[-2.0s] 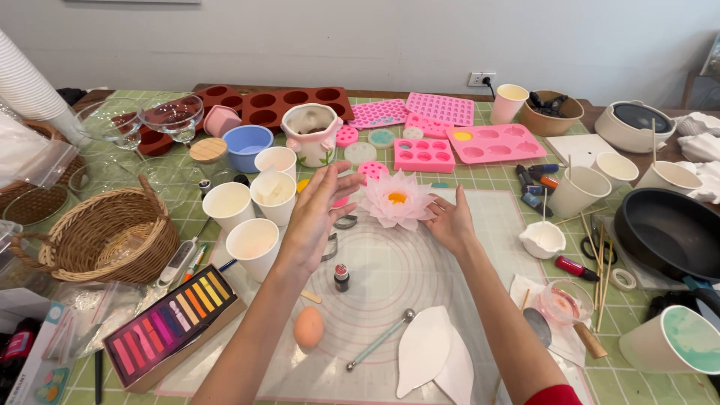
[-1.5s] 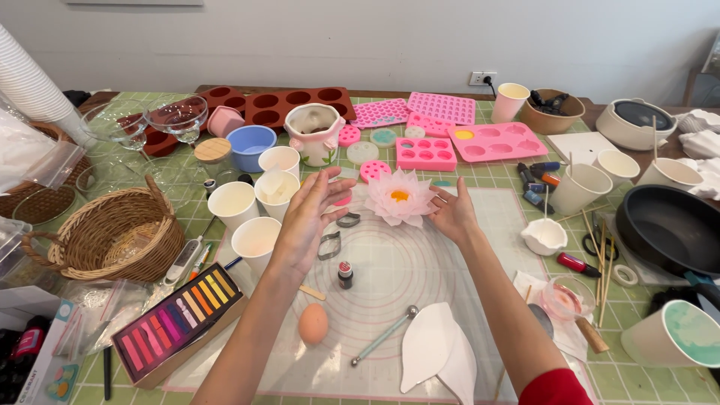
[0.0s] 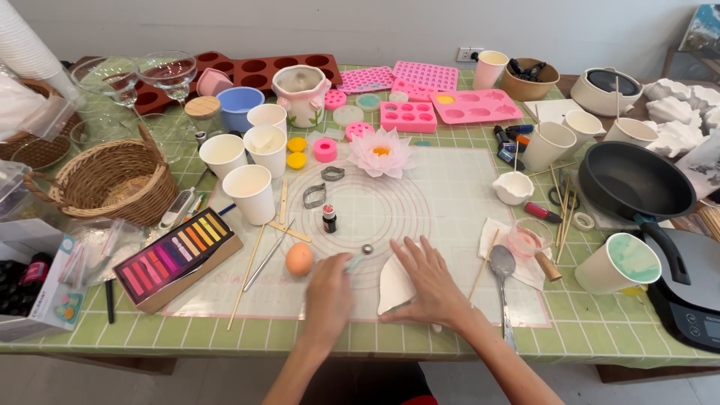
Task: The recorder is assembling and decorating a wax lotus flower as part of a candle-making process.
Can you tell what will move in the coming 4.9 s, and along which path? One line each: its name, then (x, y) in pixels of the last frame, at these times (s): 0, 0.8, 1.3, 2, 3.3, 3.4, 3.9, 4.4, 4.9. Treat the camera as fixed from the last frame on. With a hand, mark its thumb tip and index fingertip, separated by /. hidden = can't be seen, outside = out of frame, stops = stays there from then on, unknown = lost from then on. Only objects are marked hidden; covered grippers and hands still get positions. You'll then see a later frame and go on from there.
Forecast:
teal ball-tipped modelling tool: (352, 262) (244, 275) stops
white petal-shaped veiner half: (395, 283) (414, 285) (421, 297) (427, 293) stops
white petal-shaped veiner half: (434, 315) (427, 308) (434, 320) (419, 295) stops
small glass cup with wooden handle: (529, 240) (529, 240) (529, 240) (527, 236) (392, 185) (380, 193) (434, 200) (494, 182) (530, 202)
metal spoon: (503, 281) (503, 281) (503, 281) (503, 281) (503, 281) (503, 281) (503, 281) (503, 281) (495, 257)
left hand: (345, 279)/(350, 257) (285, 267)/(280, 252) (397, 242)/(399, 230) (322, 204)/(321, 193) (219, 252)/(211, 239) (237, 263)/(234, 255) (248, 268)/(241, 269) (504, 311)/(487, 304) (491, 294)/(483, 297)
right hand: (383, 324)/(393, 240) (395, 289)/(401, 257) (406, 306)/(398, 273) (551, 267)/(548, 267) (438, 207)/(423, 215) (428, 213)/(414, 221) (467, 229)/(454, 237) (523, 214)/(504, 220) (540, 231)/(526, 239)

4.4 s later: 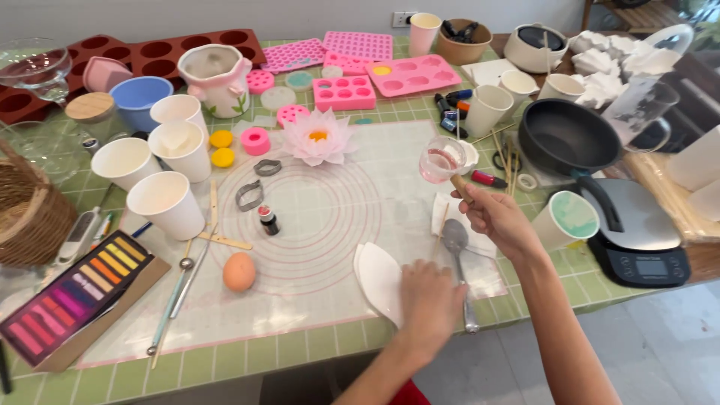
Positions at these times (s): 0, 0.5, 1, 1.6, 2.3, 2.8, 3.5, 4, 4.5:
small glass cup with wooden handle: (441, 162) (475, 178) (447, 173) (358, 181) (344, 185) (343, 185) (361, 183) (375, 180) (364, 187)
metal spoon: (459, 256) (450, 243) (342, 189) (278, 153) (281, 159) stops
left hand: (463, 289)/(446, 284) (449, 273)/(442, 277) (333, 211)/(340, 219) (292, 187)/(288, 185) (300, 194)/(296, 192) stops
right hand: (472, 188)/(454, 196) (489, 203)/(476, 212) (471, 202)/(455, 207) (385, 202)/(380, 211) (370, 203)/(369, 210) (369, 204)/(371, 205) (387, 202)/(389, 203) (397, 199)/(399, 202) (390, 206)/(392, 205)

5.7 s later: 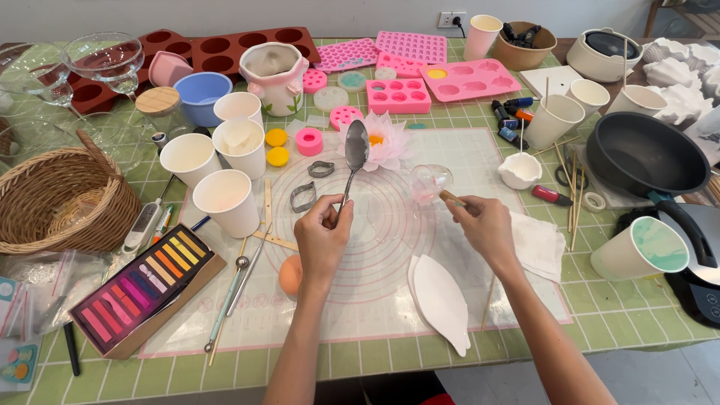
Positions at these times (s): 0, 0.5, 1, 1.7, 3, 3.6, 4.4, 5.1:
small glass cup with wooden handle: (430, 185) (429, 183) (459, 185) (460, 184) (464, 188) (455, 202) (447, 213) (446, 216)
right hand: (450, 204)/(454, 202) (448, 203)/(451, 203) (477, 207)/(480, 208) (478, 206)/(481, 203) (482, 212)/(489, 205) (475, 227)/(478, 220) (469, 241)/(472, 230) (467, 244)/(475, 234)

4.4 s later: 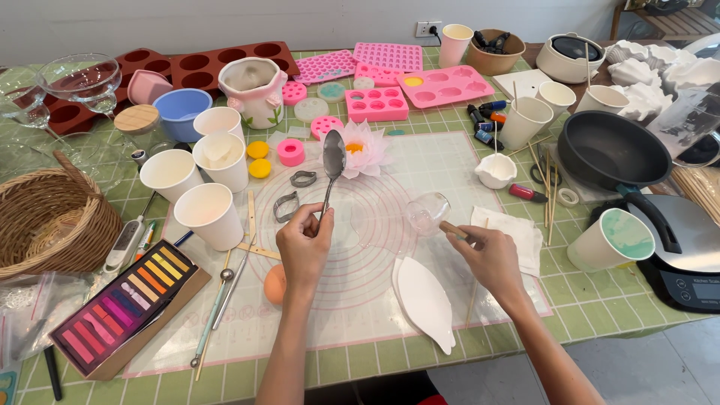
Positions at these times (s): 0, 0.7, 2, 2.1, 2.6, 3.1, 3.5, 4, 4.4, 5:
white petal-shaped veiner half: (425, 303) (425, 303) (425, 303) (425, 303) (426, 299) (440, 296) (456, 298) (462, 311) stops
white petal-shaped veiner half: (416, 305) (416, 305) (416, 305) (416, 305) (415, 299) (428, 298) (446, 299) (452, 312) stops
small glass cup with wooden handle: (428, 214) (427, 217) (541, 225) (541, 225) (552, 226) stops
metal spoon: (331, 181) (331, 181) (354, 222) (350, 227) (359, 241) (347, 233) (347, 235) (373, 241) (366, 230) (379, 225)
left hand: (330, 213)/(327, 212) (331, 213)/(328, 212) (346, 247)/(338, 241) (343, 253)/(333, 249) (348, 268)/(347, 256) (334, 263)/(332, 250) (336, 263)/(333, 251) (360, 261)/(361, 250) (355, 246)/(356, 237) (368, 236)/(371, 231)
right hand: (451, 239)/(454, 229) (450, 243)/(458, 233) (558, 253)/(543, 263) (561, 256)/(551, 273) (407, 328)/(445, 268) (430, 323)/(452, 265) (438, 324)/(465, 270) (485, 263)/(486, 256) (485, 266)/(483, 262) (484, 265)/(481, 262)

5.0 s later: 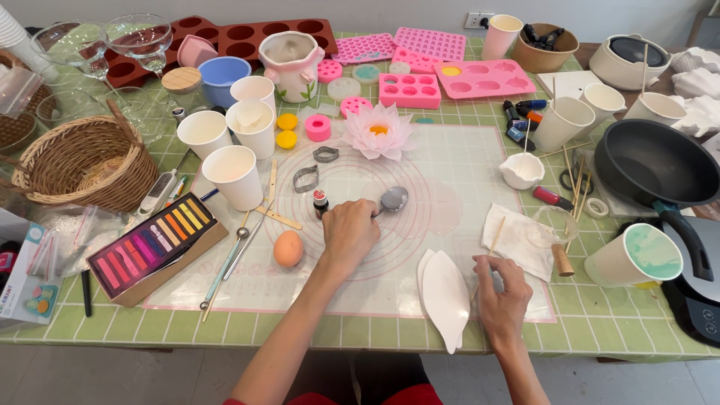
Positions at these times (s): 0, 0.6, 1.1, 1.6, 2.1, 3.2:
metal spoon: (382, 209) (381, 202) (404, 197) (423, 201) (437, 210) (426, 227)
left hand: (370, 219)/(374, 214) (369, 215)/(373, 210) (392, 210)/(397, 205) (408, 213)/(415, 206) (419, 221)/(428, 217) (403, 241)/(413, 231)

